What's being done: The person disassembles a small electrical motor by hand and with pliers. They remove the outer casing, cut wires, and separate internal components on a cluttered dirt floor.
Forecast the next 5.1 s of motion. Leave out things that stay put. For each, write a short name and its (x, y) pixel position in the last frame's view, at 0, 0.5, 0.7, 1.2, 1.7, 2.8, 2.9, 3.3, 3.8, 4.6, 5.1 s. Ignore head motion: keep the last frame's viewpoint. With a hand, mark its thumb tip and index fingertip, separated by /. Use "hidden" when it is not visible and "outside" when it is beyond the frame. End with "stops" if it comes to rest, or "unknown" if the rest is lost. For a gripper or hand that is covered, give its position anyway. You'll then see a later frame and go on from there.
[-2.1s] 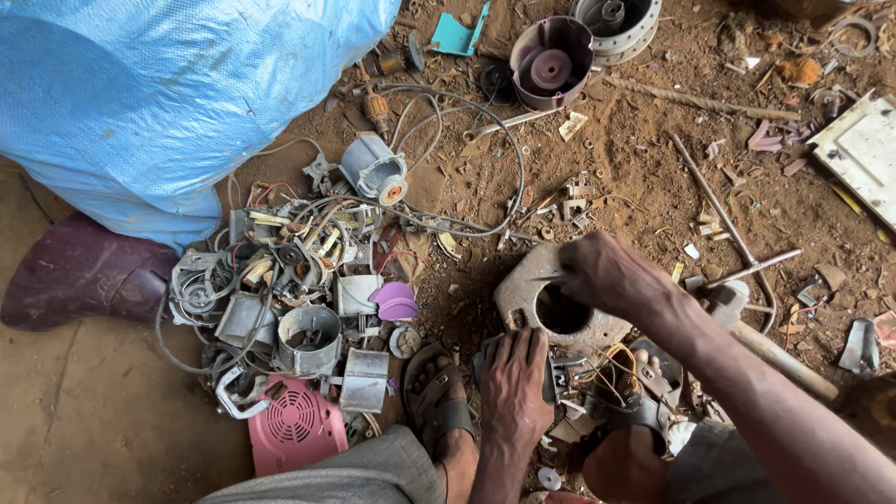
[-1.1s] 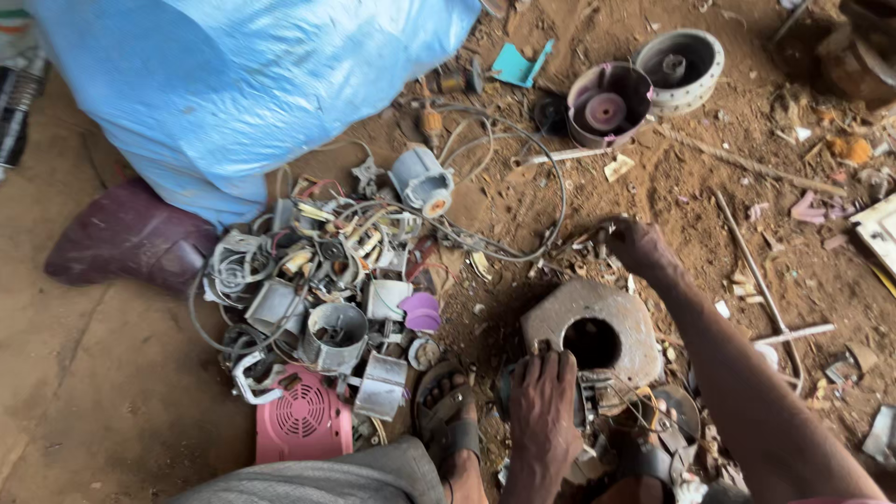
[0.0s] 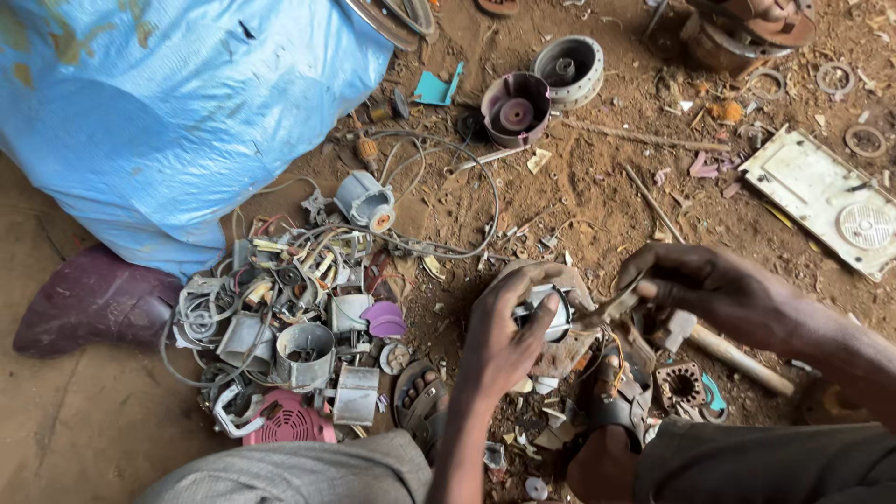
dirty metal motor end bracket with shaft: (610, 312) (562, 323) (551, 322) (564, 345) (563, 353) (550, 336) (547, 345) (562, 326) stops
left hand: (556, 302)/(559, 277) (522, 326)/(525, 318) (510, 320)/(512, 312) (529, 319)/(515, 331) (532, 325)/(523, 342) (528, 327)/(511, 341) (526, 321)/(514, 334) (536, 334)/(529, 338) (536, 328)/(514, 323) (544, 337)/(522, 321) (547, 338)/(535, 332)
right hand: (639, 293)/(614, 292) (601, 329)/(590, 318) (594, 341)/(564, 323) (604, 384)/(593, 337) (598, 366)/(589, 339) (581, 345)/(577, 331) (587, 353)/(587, 337) (593, 337)/(584, 330) (602, 341)/(590, 345) (598, 338)/(585, 343) (607, 347)/(587, 335)

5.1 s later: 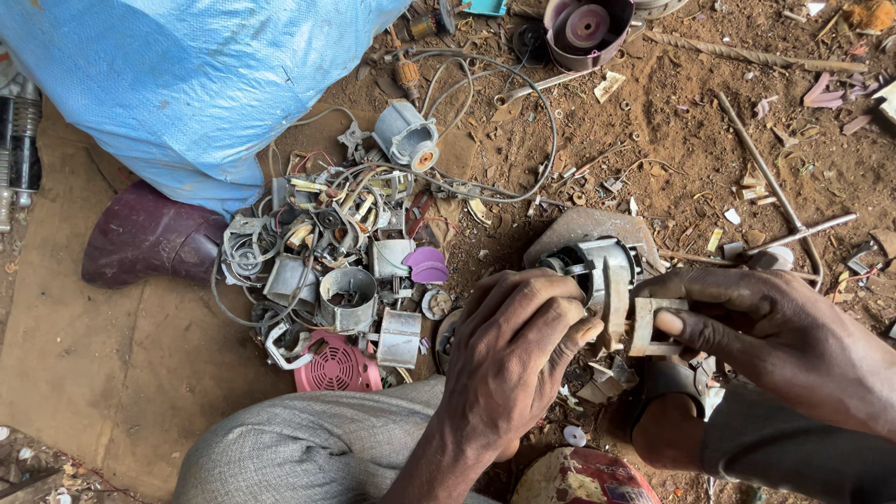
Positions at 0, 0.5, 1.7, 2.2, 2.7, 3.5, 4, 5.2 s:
dirty metal motor end bracket with shaft: (623, 311) (601, 318) (603, 310) (594, 329) (598, 330) (594, 323) (585, 328) (599, 330)
left hand: (597, 324)/(582, 315) (585, 313)/(567, 322) (588, 321)/(572, 318) (574, 306)/(560, 323) (575, 309)/(568, 316) (569, 303)/(563, 316) (554, 300)/(560, 326) (576, 312)/(577, 355)
right hand: (665, 327)/(641, 309) (669, 369)/(645, 321) (663, 357)/(649, 305) (640, 368)/(634, 322) (630, 371)/(636, 346) (648, 377)/(654, 323) (658, 357)/(633, 322) (646, 390)/(633, 346)

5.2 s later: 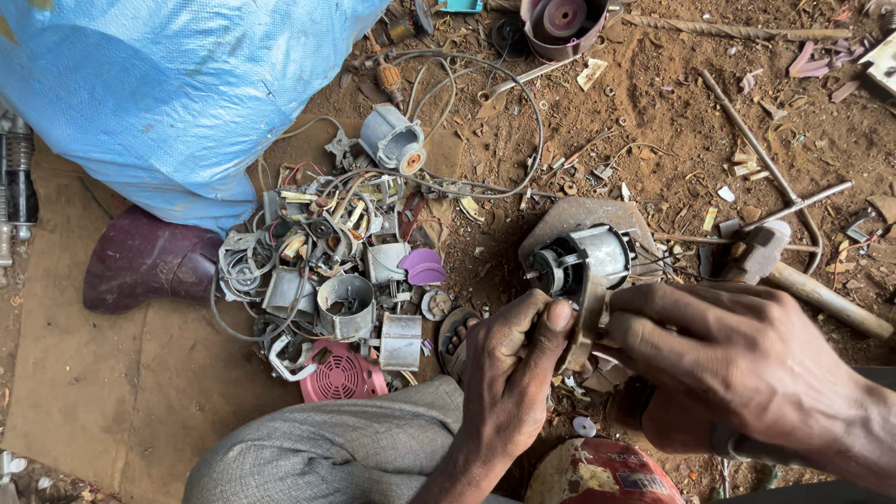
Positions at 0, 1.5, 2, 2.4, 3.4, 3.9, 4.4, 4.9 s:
dirty metal motor end bracket with shaft: (587, 322) (590, 318) (584, 314) (587, 301) (579, 299) (551, 320) (605, 340) (624, 332)
left hand: (560, 306)/(566, 348) (563, 307)/(560, 346) (567, 311)/(569, 334) (591, 324)/(563, 323) (608, 342)/(578, 284) (562, 331)/(563, 307) (592, 356)/(601, 325) (602, 331)/(624, 320)
right hand: (638, 380)/(622, 336) (649, 329)/(617, 326) (657, 363)/(645, 306) (643, 349)/(609, 296) (649, 350)/(638, 299) (717, 297)/(689, 254) (662, 362)/(640, 338) (680, 324)/(669, 310)

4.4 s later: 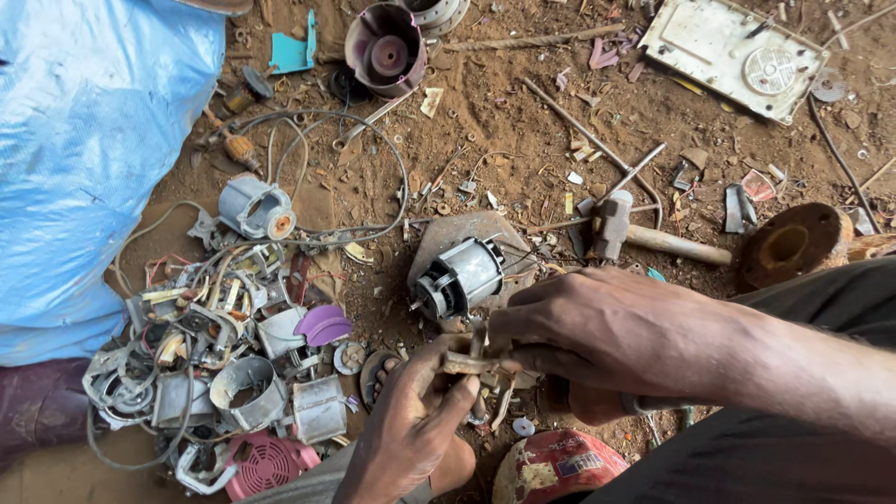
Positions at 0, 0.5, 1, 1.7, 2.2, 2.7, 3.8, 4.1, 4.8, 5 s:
dirty metal motor end bracket with shaft: (473, 365) (480, 355) (467, 334) (384, 289) (390, 281) (394, 288) (365, 381) (374, 372) (381, 361) (378, 361)
blue-handled pliers: hidden hidden hidden (674, 330) (669, 321) hidden (533, 307) (532, 300) (536, 306) (526, 306)
left hand: (474, 381)/(477, 346) (464, 359)/(486, 339) (449, 339)/(468, 332) (373, 297)/(373, 276) (380, 293)/(380, 265) (387, 301)/(386, 266) (335, 389)/(353, 366) (360, 381)/(366, 361) (383, 372)/(368, 361) (384, 373)/(367, 361)
right hand: (509, 377)/(493, 357) (512, 337)/(509, 323) (723, 169)/(683, 125) (714, 427)/(712, 420) (688, 355)/(707, 323) (722, 317)/(721, 298) (564, 368)/(553, 317) (550, 369)/(536, 321) (554, 372)/(547, 316) (532, 370)/(533, 326)

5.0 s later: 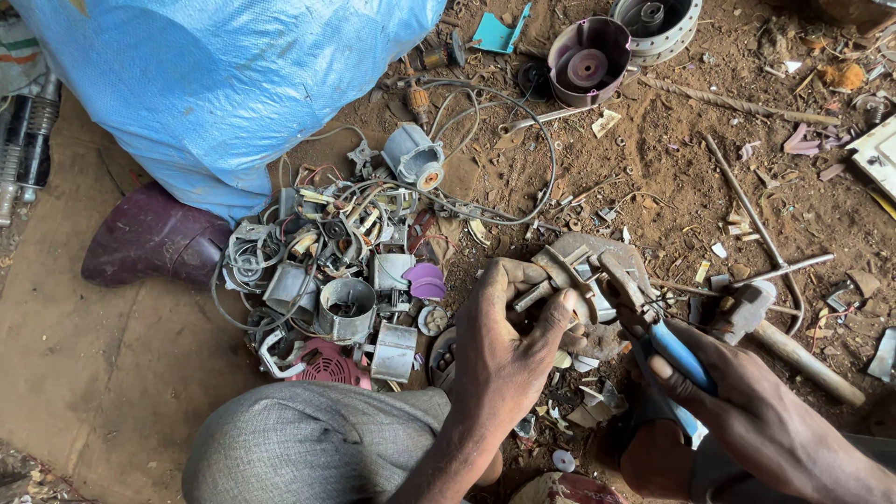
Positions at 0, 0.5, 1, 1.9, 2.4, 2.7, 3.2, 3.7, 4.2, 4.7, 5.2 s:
dirty metal motor end bracket with shaft: (564, 287) (565, 285) (583, 266) (589, 272) (585, 279) (597, 275) (599, 270) (590, 272) (589, 271) (589, 270) (596, 268)
blue-handled pliers: (650, 328) (653, 328) (654, 319) (657, 317) (652, 331) (669, 326) (671, 320) (673, 324) (674, 319) stops
left hand: (572, 297)/(549, 285) (571, 294)/(554, 282) (561, 287)/(563, 271) (596, 336)/(555, 280) (567, 299)/(570, 283) (602, 328)/(561, 277) (585, 312)/(567, 277) (533, 272)/(552, 271) (533, 271)/(549, 275) (546, 279)/(548, 272) (599, 334)/(561, 279)
right hand: (659, 374)/(664, 341) (657, 371)/(676, 337) (657, 362)/(665, 334) (671, 358)/(663, 357) (667, 375)/(656, 360) (676, 365)/(672, 361) (679, 363)/(670, 361) (678, 371)/(700, 325) (675, 357)/(696, 323) (676, 359)/(700, 321) (681, 354)/(676, 346)

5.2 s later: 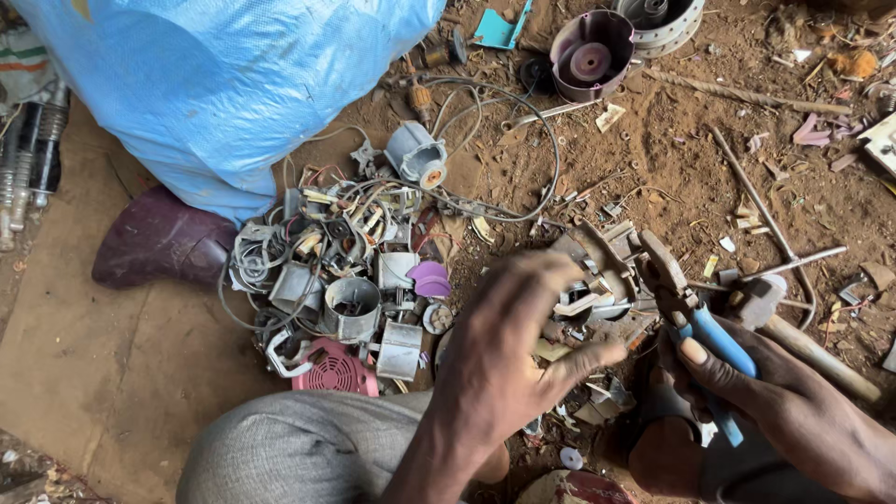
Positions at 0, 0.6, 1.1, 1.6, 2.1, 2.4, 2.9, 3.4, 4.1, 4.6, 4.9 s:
left hand: (602, 336)/(564, 279) (571, 305)/(552, 273) (542, 277)/(539, 249) (533, 271)/(550, 282) (556, 283)/(555, 273) (583, 303)/(547, 253) (534, 275)/(535, 245) (569, 309)/(540, 254) (573, 297)/(543, 254) (533, 277)/(539, 259) (590, 335)/(557, 300)
right hand: (691, 353)/(686, 345) (690, 361)/(710, 325) (699, 353)/(713, 350) (684, 359)/(709, 321) (690, 363)/(705, 304) (697, 350)/(706, 325) (689, 351)/(697, 332) (692, 348)/(690, 348) (695, 345)/(699, 336) (692, 352)/(714, 325) (691, 348)/(706, 319)

